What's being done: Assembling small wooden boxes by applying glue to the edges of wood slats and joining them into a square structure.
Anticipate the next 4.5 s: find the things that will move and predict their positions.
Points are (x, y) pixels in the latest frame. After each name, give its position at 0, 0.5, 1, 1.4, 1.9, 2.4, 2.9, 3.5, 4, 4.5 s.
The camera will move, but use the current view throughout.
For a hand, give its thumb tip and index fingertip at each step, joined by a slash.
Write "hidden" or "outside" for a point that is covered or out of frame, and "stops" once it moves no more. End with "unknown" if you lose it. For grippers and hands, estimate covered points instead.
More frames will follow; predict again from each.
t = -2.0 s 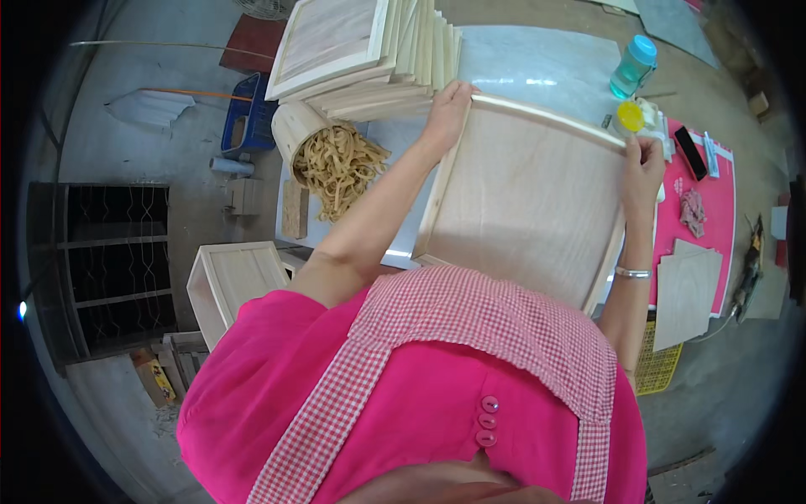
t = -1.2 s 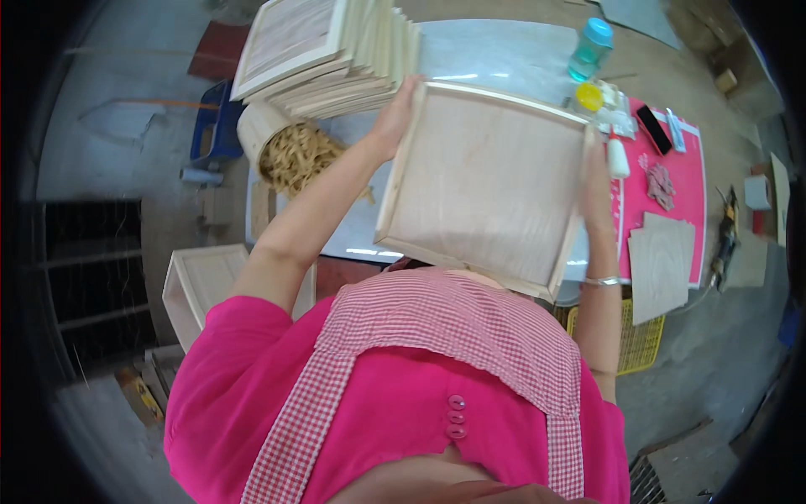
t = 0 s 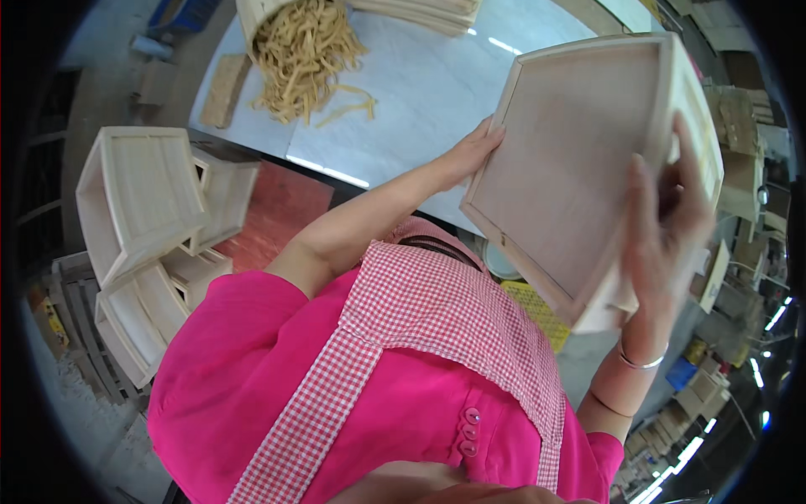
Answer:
square wooden box: (592, 176) (527, 159) (554, 173) (507, 169) (494, 169) (504, 165) (545, 163) (547, 159) (565, 164) (564, 158)
left hand: (501, 126)/(510, 124) (454, 155)/(455, 155) (482, 126)/(482, 129) (467, 113)/(476, 134) (463, 112)/(468, 127) (452, 100)/(457, 108) (507, 124)/(485, 102) (532, 143)/(508, 116) (504, 131)/(491, 115) (475, 126)/(477, 135)
right hand: (632, 164)/(670, 119) (532, 138)/(548, 109) (623, 237)/(618, 230) (570, 196)/(563, 190) (564, 182)/(556, 175) (583, 184)/(573, 174) (622, 201)/(625, 183) (644, 202)/(652, 192) (646, 197)/(654, 195) (648, 218)/(645, 212)

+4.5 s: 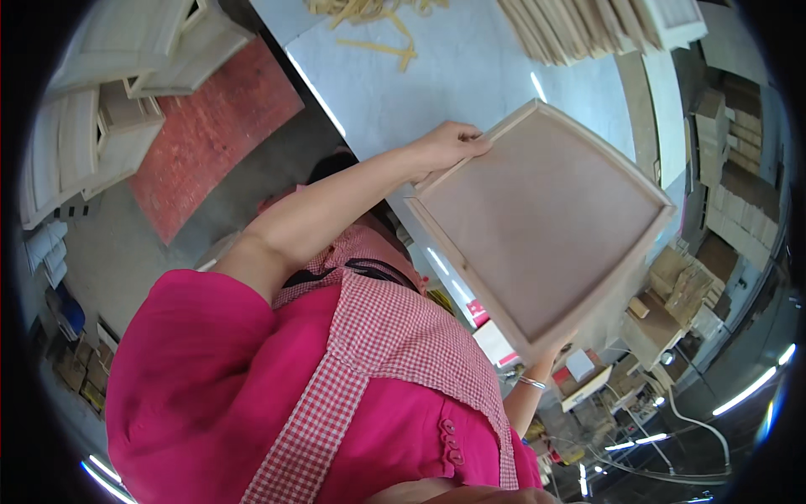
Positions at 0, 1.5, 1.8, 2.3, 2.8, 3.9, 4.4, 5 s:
square wooden box: (539, 224) (533, 193) (535, 191) (511, 203) (510, 200) (504, 224) (509, 213) (512, 200)
left hand: (489, 146)/(482, 153) (577, 50)/(564, 35) (577, 53)/(566, 47) (526, 97)/(518, 98) (601, 117)/(594, 127) (371, 50)/(368, 49) (408, 18)/(408, 20) outside
right hand: (574, 316)/(571, 308) (561, 312)/(555, 298) (545, 310)/(535, 303) (609, 263)/(599, 261) (608, 259)/(598, 260) (615, 266)/(601, 273) (617, 261)/(601, 268) (617, 255)/(609, 258)

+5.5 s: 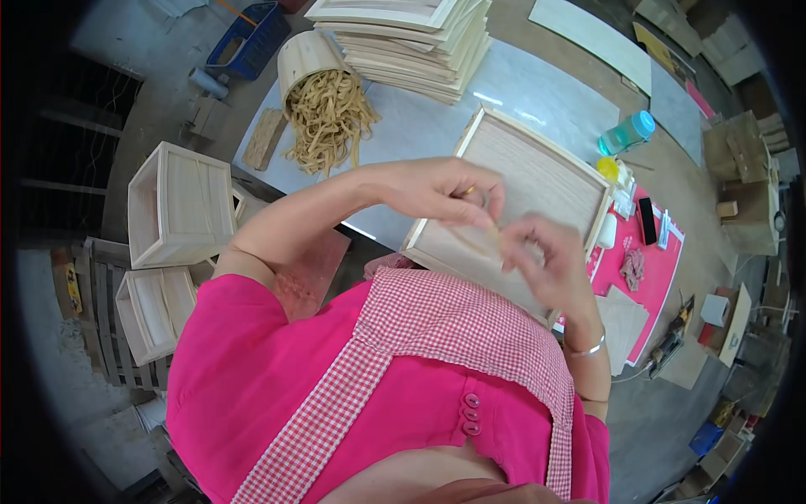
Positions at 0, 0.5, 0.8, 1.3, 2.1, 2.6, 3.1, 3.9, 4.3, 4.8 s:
square wooden box: (514, 204) (514, 204) (514, 204) (514, 204) (514, 204) (515, 213) (517, 209) (508, 213) (504, 198) (494, 204)
tan rubber band: (494, 229) (539, 137) (534, 165) (488, 265) (468, 288) hidden hidden hidden hidden hidden
left hand: (488, 226)/(488, 220) (455, 131)/(437, 111) (451, 130)/(442, 122) (384, 256)/(402, 225) (389, 237)/(391, 228) (403, 232)/(413, 212) (493, 110)/(490, 105) (459, 150)/(462, 133) (447, 144)/(450, 126) (604, 150)/(586, 138)
right hand: (503, 257)/(505, 239) (616, 198)/(627, 210) (612, 212)/(626, 229) (558, 340)/(579, 313) (539, 328)/(550, 332) (545, 315)/(556, 315) (531, 290)/(517, 291) (589, 259)/(603, 239) (584, 237)/(599, 223) (601, 175)/(590, 191)

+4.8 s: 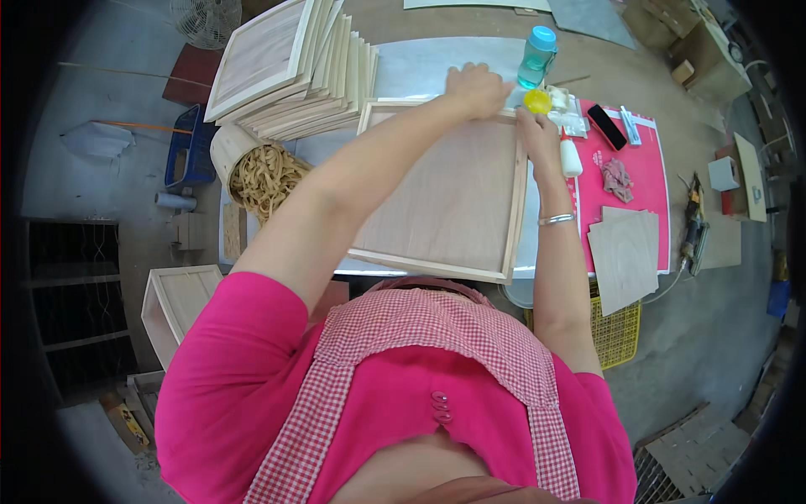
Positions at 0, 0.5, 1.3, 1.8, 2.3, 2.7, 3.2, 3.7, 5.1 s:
square wooden box: (443, 192) (430, 201) (469, 171) (451, 190) (453, 189) (460, 178) (449, 171) (452, 172) (452, 186)
left hand: (508, 85)/(489, 85) (520, 92)/(497, 100) (373, 116)/(377, 121) (338, 192)/(348, 177) (351, 180)/(365, 169) (382, 139)/(390, 133) (370, 154)/(372, 147) (386, 154)/(385, 151) (366, 172)/(390, 173)
right hand: (522, 110)/(522, 131) (519, 110)/(524, 130) (576, 198)/(572, 201) (491, 290)/(505, 268) (493, 286)/(513, 257) (544, 203)/(552, 185) (516, 181)/(530, 171) (499, 188)/(522, 182) (520, 210)/(510, 201)

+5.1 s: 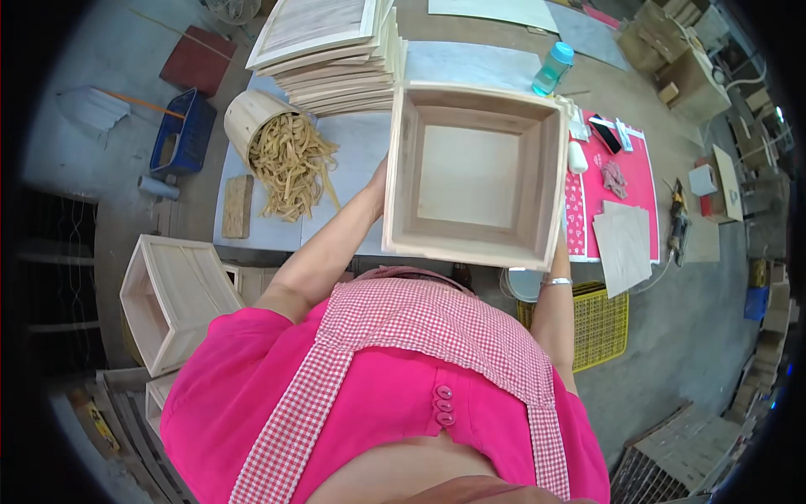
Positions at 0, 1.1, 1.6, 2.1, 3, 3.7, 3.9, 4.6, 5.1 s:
square wooden box: (476, 174) (477, 158) (366, 299) (298, 496) (157, 426) (181, 461) (177, 452) hidden hidden
left hand: (410, 145)/(429, 150) (434, 93)/(430, 102) (365, 318)/(328, 291) outside outside/(149, 500) outside (142, 503)/(143, 497) (295, 296)/(294, 290) (445, 196)/(451, 192)
right hand: (541, 195)/(528, 190) (560, 132)/(550, 130) (466, 203)/(440, 171) (286, 443)/(259, 438) (102, 445)/(92, 428) (114, 451)/(101, 444) (114, 446)/(94, 438) (358, 262)/(354, 241) (530, 354)/(529, 357)

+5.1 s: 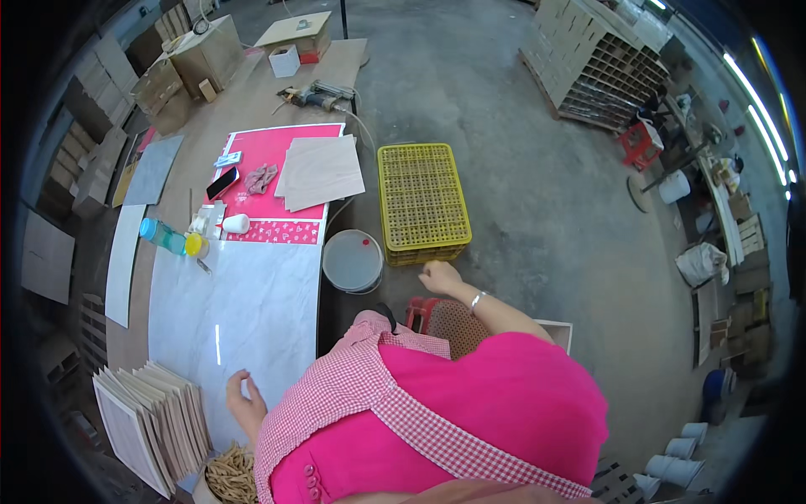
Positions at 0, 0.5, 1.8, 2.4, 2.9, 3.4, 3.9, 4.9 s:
red stool with woven cushion: (447, 325) (455, 321) hidden hidden hidden (468, 317) (531, 350) hidden
left hand: (247, 384)/(244, 378) (306, 426)/(299, 422) (357, 437)/(354, 434) (410, 408)/(408, 408) (403, 436)/(403, 433) (331, 413)/(312, 402) (344, 382)/(324, 366) (328, 357)/(315, 343)
right hand: (420, 278)/(425, 276) (445, 337)/(449, 334) (462, 298)/(464, 292) (351, 274)/(354, 271) (389, 273)/(395, 273) (418, 342)/(421, 326) (442, 334)/(443, 324) (346, 350)/(343, 351)

